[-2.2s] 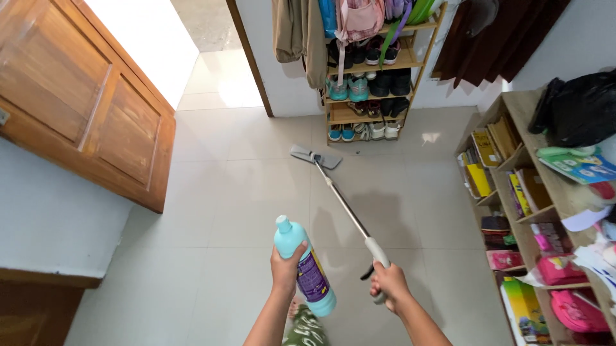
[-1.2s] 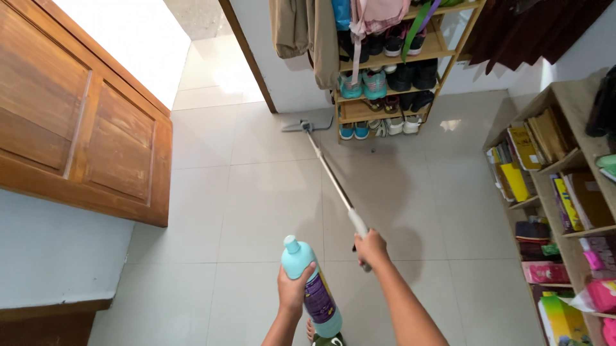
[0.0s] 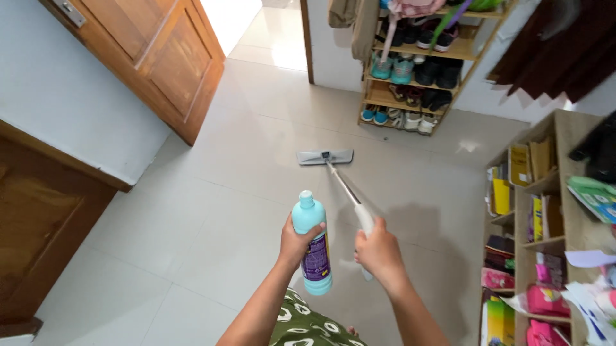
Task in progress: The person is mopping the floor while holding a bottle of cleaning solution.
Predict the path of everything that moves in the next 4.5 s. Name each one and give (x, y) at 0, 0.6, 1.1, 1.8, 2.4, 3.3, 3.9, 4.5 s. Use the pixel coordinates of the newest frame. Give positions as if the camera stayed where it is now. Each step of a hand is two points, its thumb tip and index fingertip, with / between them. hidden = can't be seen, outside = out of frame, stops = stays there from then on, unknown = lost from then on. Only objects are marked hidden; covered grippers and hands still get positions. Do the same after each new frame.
turquoise cleaner bottle with purple label: (313, 244) (250, 191) (253, 190) (281, 280) (294, 283) (258, 198) (250, 249) (226, 308)
gray flat mop with metal pole: (350, 194) (307, 118) (321, 122) (377, 242) (383, 250) (324, 114) (312, 176) (301, 252)
left hand: (323, 225)/(312, 211) (257, 175)/(249, 168) (261, 177)/(253, 169) (289, 253)/(286, 240) (308, 262)/(302, 248) (268, 184)/(258, 176) (258, 228)/(247, 219) (230, 281)/(223, 267)
right hand: (361, 231)/(372, 219) (306, 149)/(314, 144) (324, 157)/(333, 162) (409, 315)/(418, 321) (425, 331)/(427, 325) (334, 144)/(342, 149) (333, 223)/(339, 221) (338, 306)/(349, 309)

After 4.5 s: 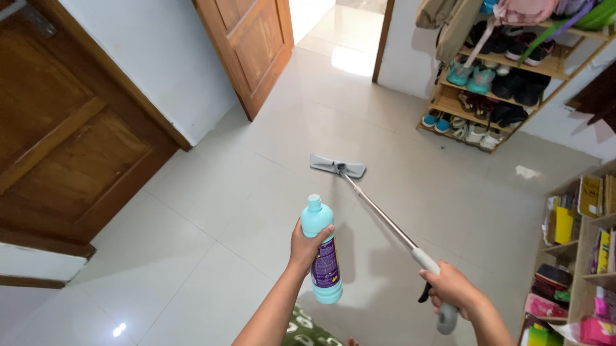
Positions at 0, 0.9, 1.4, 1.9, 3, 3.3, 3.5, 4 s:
turquoise cleaner bottle with purple label: (321, 250) (255, 182) (288, 131) (308, 105) (261, 85) (255, 91) (254, 101) (251, 145)
gray flat mop with metal pole: (387, 219) (327, 110) (355, 62) (352, 90) (339, 47) (328, 57) (316, 79) (300, 126)
left hand: (332, 227)/(320, 216) (264, 164)/(255, 157) (294, 122)/(282, 118) (318, 92)/(307, 89) (273, 75)/(265, 70) (266, 80)/(260, 79) (266, 89)/(260, 87) (264, 129)/(260, 125)
right hand: (421, 271)/(427, 277) (331, 129)/(330, 138) (362, 86)/(367, 93) (359, 119)/(365, 123) (345, 68)/(347, 75) (325, 84)/(331, 88) (311, 112)/(322, 114) (309, 160)/(318, 164)

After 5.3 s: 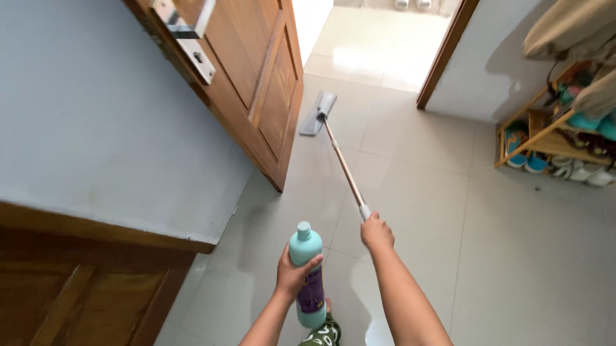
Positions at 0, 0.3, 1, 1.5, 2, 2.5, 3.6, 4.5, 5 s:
turquoise cleaner bottle with purple label: (308, 276) (314, 256) outside (384, 331) (328, 234) (324, 233) outside outside outside
gray flat mop with metal pole: (347, 175) (385, 179) (482, 332) (457, 270) (391, 146) (418, 152) outside outside outside
left hand: (321, 257)/(307, 242) (328, 239)/(314, 225) outside/(400, 328) (406, 310)/(387, 286) (342, 217)/(327, 205) (341, 219)/(325, 205) outside outside outside
right hand: (362, 223)/(375, 220) (422, 233)/(436, 231) outside (481, 329)/outside (396, 184)/(397, 194) (443, 203)/(452, 210) outside outside outside

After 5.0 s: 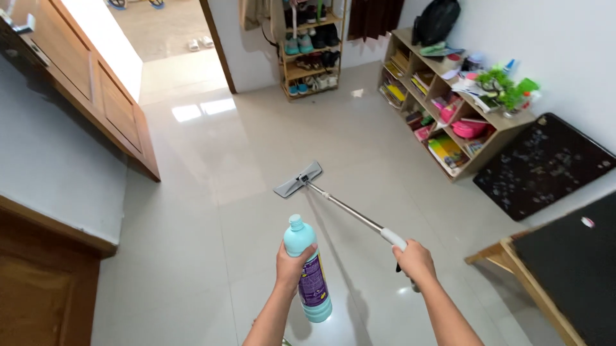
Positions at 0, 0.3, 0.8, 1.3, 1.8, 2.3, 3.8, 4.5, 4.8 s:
turquoise cleaner bottle with purple label: (307, 269) (322, 280) (296, 234) (256, 169) (231, 137) (235, 89) (306, 228) (343, 295) (334, 281)
gray flat mop with metal pole: (350, 210) (342, 228) (317, 179) (295, 129) (285, 98) (274, 65) (378, 193) (418, 256) (419, 250)
left hand: (316, 245)/(304, 235) (332, 259)/(309, 244) (298, 213)/(276, 202) (259, 151)/(245, 145) (232, 118)/(221, 119) (235, 72)/(221, 74) (313, 198)/(307, 200) (354, 251)/(343, 259) (341, 236)/(331, 250)
right hand: (393, 246)/(400, 249) (363, 266)/(373, 264) (326, 208)/(333, 214) (306, 147)/(310, 158) (295, 111)/(297, 120) (279, 69)/(280, 75) (415, 230)/(426, 233) (447, 313)/(459, 316) (449, 310)/(460, 312)

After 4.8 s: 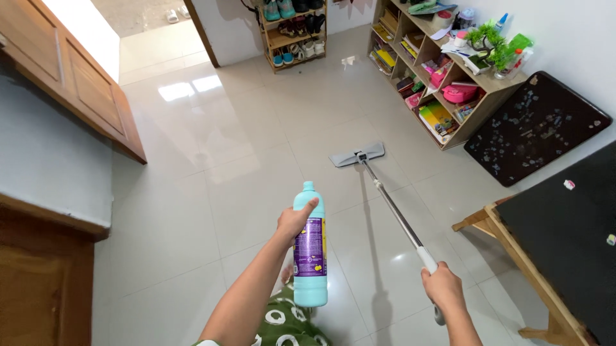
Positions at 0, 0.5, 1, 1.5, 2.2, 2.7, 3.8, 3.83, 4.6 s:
turquoise cleaner bottle with purple label: (310, 245) (310, 198) (305, 151) (317, 135) (334, 121) (331, 133) (359, 221) (362, 224) (349, 207)
gray flat mop with metal pole: (397, 213) (388, 180) (391, 166) (386, 95) (368, 71) (362, 120) (369, 183) (372, 185) (365, 157)
left hand: (316, 200)/(308, 215) (312, 158)/(309, 176) (306, 119)/(302, 133) (310, 113)/(303, 122) (325, 104)/(314, 111) (333, 112)/(321, 114) (372, 205)/(341, 190) (374, 207)/(343, 193) (361, 193)/(329, 180)
right hand: (423, 269)/(434, 271) (417, 236)/(427, 239) (424, 216)/(428, 222) (407, 127)/(408, 132) (381, 100)/(381, 106) (398, 154)/(400, 159) (387, 216)/(392, 225) (392, 220)/(396, 228) (380, 190)/(380, 171)

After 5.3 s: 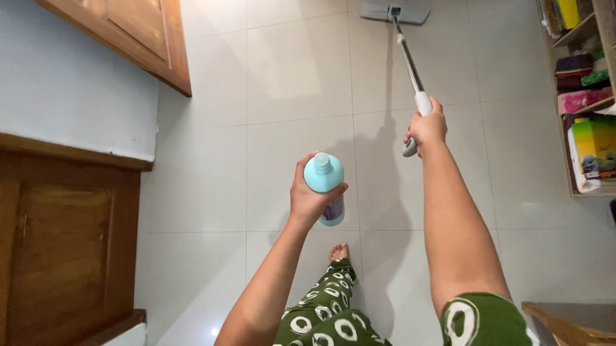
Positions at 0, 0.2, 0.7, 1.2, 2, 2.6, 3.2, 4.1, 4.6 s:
turquoise cleaner bottle with purple label: (328, 190) (332, 192) (369, 280) outside (319, 227) (298, 109) (299, 110) outside (223, 329)
gray flat mop with metal pole: (411, 66) (403, 75) (429, 226) outside (361, 91) outside (327, 46) (322, 330) (285, 233)
left hand: (347, 187)/(318, 155) (350, 190)/(323, 158) (391, 278)/(361, 236) outside/(370, 337) (335, 220)/(308, 191) (312, 98)/(282, 85) (314, 100)/(285, 82) outside/(258, 338) (234, 316)/(197, 286)
right hand: (416, 117)/(430, 100) (408, 135)/(422, 117) (479, 325)/(485, 291) outside (393, 143)/(398, 128) (333, 38)/(343, 25) (347, 107)/(357, 92) outside (302, 293)/(318, 263)

